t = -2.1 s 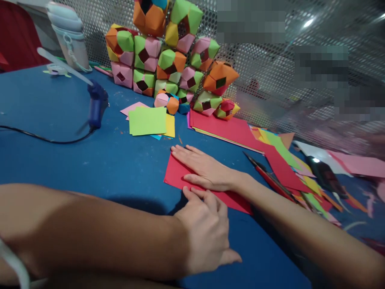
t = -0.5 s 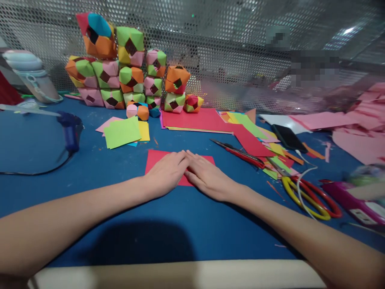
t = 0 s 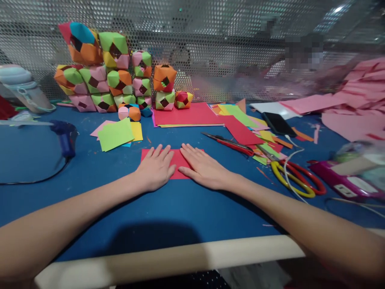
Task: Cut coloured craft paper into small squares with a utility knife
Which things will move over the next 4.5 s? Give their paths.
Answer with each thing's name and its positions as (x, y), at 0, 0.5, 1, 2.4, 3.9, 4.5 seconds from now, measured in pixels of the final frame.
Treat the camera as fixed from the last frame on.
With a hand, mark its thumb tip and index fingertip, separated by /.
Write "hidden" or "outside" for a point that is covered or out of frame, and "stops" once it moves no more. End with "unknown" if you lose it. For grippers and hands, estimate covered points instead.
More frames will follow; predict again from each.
red paper sheet: (176, 164) (176, 163) (175, 161) (172, 154) (157, 156) (158, 156)
red and black utility knife: (232, 144) (232, 144) (232, 144) (232, 144) (219, 154) (218, 157)
left hand: (175, 166)/(173, 153) (174, 165)/(168, 149) (173, 163)/(160, 146) (165, 157)/(156, 138) (141, 152)/(145, 148) (142, 153)/(147, 148)
right hand: (178, 169)/(177, 150) (178, 166)/(182, 148) (179, 161)/(183, 146) (191, 164)/(192, 168) (226, 161)/(217, 151) (225, 162)/(216, 153)

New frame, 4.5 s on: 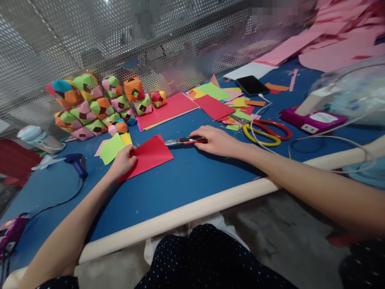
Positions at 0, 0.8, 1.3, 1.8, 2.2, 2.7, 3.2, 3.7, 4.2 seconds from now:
red and black utility knife: (190, 141) (194, 149) (194, 151) (194, 152) (194, 152) (194, 153) (194, 154) (194, 158) (193, 160)
left hand: (134, 158)/(137, 154) (146, 158)/(152, 152) (149, 163)/(156, 156) (150, 162)/(156, 156) unknown
right hand: (196, 144)/(189, 139) (199, 151)/(191, 149) (200, 152)/(191, 150) (199, 154)/(191, 152) (199, 154)/(190, 152) (198, 155)/(189, 153) (197, 157)/(188, 154) (198, 161)/(188, 160) (198, 164)/(188, 160)

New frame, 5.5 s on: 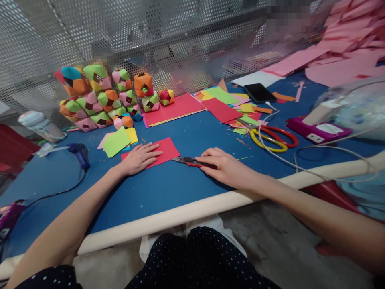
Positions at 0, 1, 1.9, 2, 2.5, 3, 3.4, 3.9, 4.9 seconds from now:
red and black utility knife: (196, 163) (190, 167) (185, 169) (183, 169) (180, 171) (174, 173) (173, 174) (171, 173) (166, 177)
left hand: (155, 158)/(161, 153) (156, 159)/(162, 153) (156, 159)/(162, 154) (156, 159)/(162, 154) (156, 160)/(163, 154) (156, 160)/(162, 154) (149, 155)/(154, 158) (141, 164)/(148, 156) (142, 165)/(149, 157)
right hand: (202, 167)/(192, 161) (196, 170)/(185, 165) (191, 173)/(179, 169) (191, 173)/(179, 169) (186, 175)/(176, 171) (180, 177)/(171, 175) (180, 177)/(171, 175) (178, 178)/(170, 174) (172, 182)/(166, 177)

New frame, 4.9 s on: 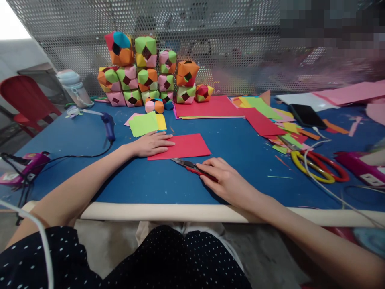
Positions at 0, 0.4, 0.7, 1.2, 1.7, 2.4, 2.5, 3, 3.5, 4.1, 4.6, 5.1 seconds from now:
red and black utility knife: (194, 168) (189, 169) (186, 169) (184, 171) (178, 170) (173, 173) (178, 174) (183, 173) (183, 173) (207, 173) (191, 170) (170, 170)
right hand: (202, 175)/(193, 168) (197, 176)/(188, 169) (195, 176)/(186, 169) (192, 177)/(182, 170) (187, 176)/(177, 170) (183, 178)/(173, 172) (187, 179)/(176, 173) (195, 179)/(184, 172) (194, 179)/(185, 173) (217, 180)/(209, 171) (198, 176)/(191, 168) (179, 175)/(170, 171)

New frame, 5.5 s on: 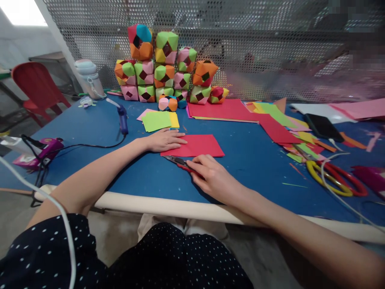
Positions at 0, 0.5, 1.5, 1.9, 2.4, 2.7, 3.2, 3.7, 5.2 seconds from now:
red paper sheet: (192, 145) (193, 146) (191, 140) (196, 136) (209, 120) (213, 119) (211, 121) (196, 113) (205, 148)
red paper piece: hidden hidden hidden hidden hidden hidden hidden (230, 112) (242, 124)
red and black utility knife: (185, 165) (230, 148) (264, 144) stops
left hand: (180, 147)/(187, 144) (180, 147)/(187, 143) (181, 153)/(181, 142) (182, 148)/(182, 139) (189, 137)/(187, 129) (205, 119)/(200, 102) (206, 116)/(195, 119) (192, 113)/(182, 113) (203, 131)/(201, 134)
right hand: (193, 173)/(185, 168) (230, 154)/(224, 144) (214, 140)/(209, 130) (222, 129)/(217, 130) (236, 112)/(235, 108) (241, 111)/(243, 116) (245, 106)/(243, 109) (263, 107)/(264, 105) (210, 156)/(204, 158)

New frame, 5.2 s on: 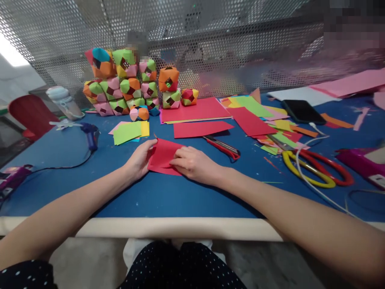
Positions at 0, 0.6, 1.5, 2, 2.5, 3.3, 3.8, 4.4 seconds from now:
red paper sheet: (167, 157) (165, 158) (166, 158) (167, 157) (170, 158) (171, 139) (174, 144) (171, 150)
left hand: (160, 141)/(161, 144) (161, 157)/(159, 140) (156, 160)/(159, 140) (158, 159)/(159, 137) (162, 152)/(160, 130) (165, 146)/(161, 153) (164, 146)/(159, 155) (160, 150)/(155, 157)
right hand: (172, 165)/(171, 168) (175, 172)/(171, 173) (180, 172)/(173, 176) (180, 163)/(170, 163) (179, 159)/(175, 150) (179, 141)/(181, 138) (177, 139)/(180, 140) (177, 145)/(179, 142)

